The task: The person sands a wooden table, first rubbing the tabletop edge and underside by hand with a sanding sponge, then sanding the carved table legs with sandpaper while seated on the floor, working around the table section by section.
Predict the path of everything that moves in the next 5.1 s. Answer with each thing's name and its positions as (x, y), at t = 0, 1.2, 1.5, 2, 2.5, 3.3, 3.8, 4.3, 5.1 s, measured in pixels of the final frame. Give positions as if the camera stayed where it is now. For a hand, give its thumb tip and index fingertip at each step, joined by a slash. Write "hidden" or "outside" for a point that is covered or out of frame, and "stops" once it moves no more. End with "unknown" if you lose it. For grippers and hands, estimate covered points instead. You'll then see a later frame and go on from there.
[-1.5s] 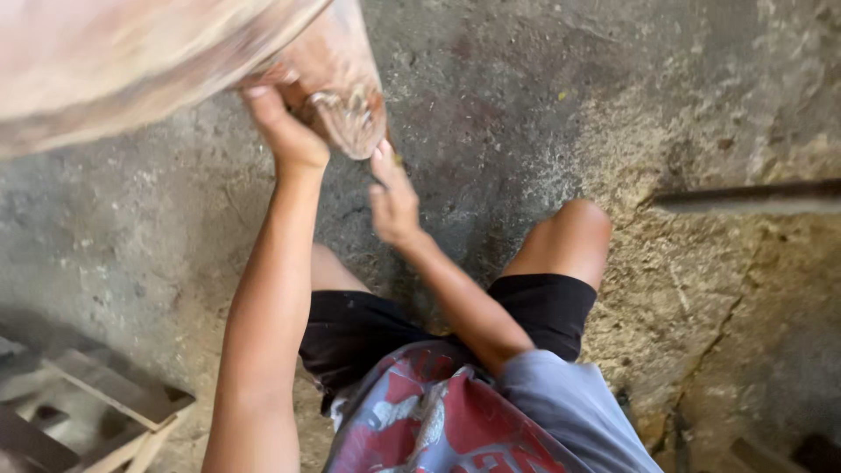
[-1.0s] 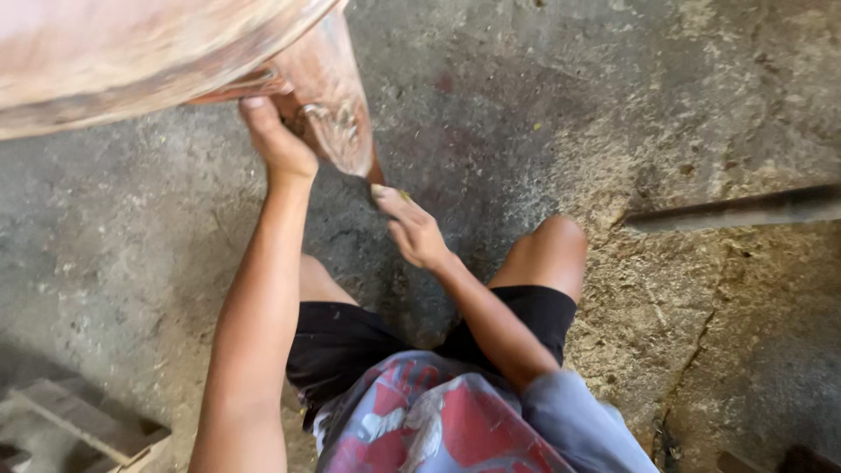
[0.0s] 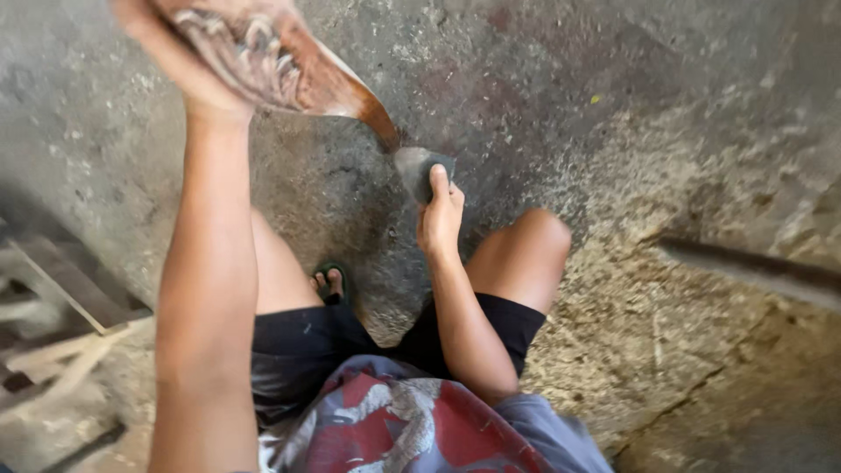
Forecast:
folded dark gray sandpaper: (423, 171) (352, 129) (272, 112) (356, 128) (397, 153) (393, 173) (364, 158) (360, 146) (366, 145)
left hand: (117, 4)/outside (65, 32)/outside (98, 48)/outside (216, 78)/(261, 25) (263, 77)/(278, 41) (264, 98)/(288, 52) (269, 88)/(293, 53) (282, 84)/(310, 59) (284, 46)/(315, 40)
right hand: (438, 156)/(418, 155) (334, 149)/(353, 124) (277, 149)/(276, 120) (348, 138)/(371, 114) (385, 147)/(387, 148) (405, 156)/(385, 163) (369, 142)/(368, 144) (340, 155)/(357, 123) (356, 141)/(363, 115)

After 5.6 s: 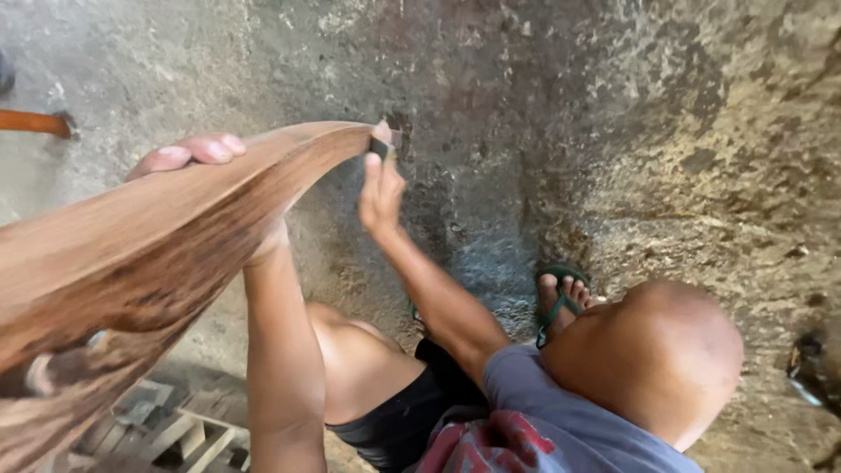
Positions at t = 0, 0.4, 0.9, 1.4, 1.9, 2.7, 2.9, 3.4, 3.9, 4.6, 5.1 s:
folded dark gray sandpaper: (378, 147) (400, 145) (368, 151) (320, 196) (284, 242) (250, 144) (292, 204) (349, 199) (381, 149) (277, 237) (280, 272)
left hand: (144, 214)/(151, 155) (176, 226)/(184, 173) (176, 221)/(181, 159) (242, 161)/(241, 93) (201, 135)/(174, 48) outside outside/(7, 50) outside/(48, 79) (21, 213)/(5, 61) (8, 192)/(44, 78) outside
right hand: (363, 152)/(357, 171) (389, 118)/(389, 102) (362, 140)/(356, 132) (316, 207)/(310, 151) (269, 258)/(239, 197) (250, 165)/(179, 83) (275, 190)/(200, 184) (311, 175)/(267, 132) (352, 141)/(354, 87) (257, 252)/(223, 192) (263, 259)/(169, 248)

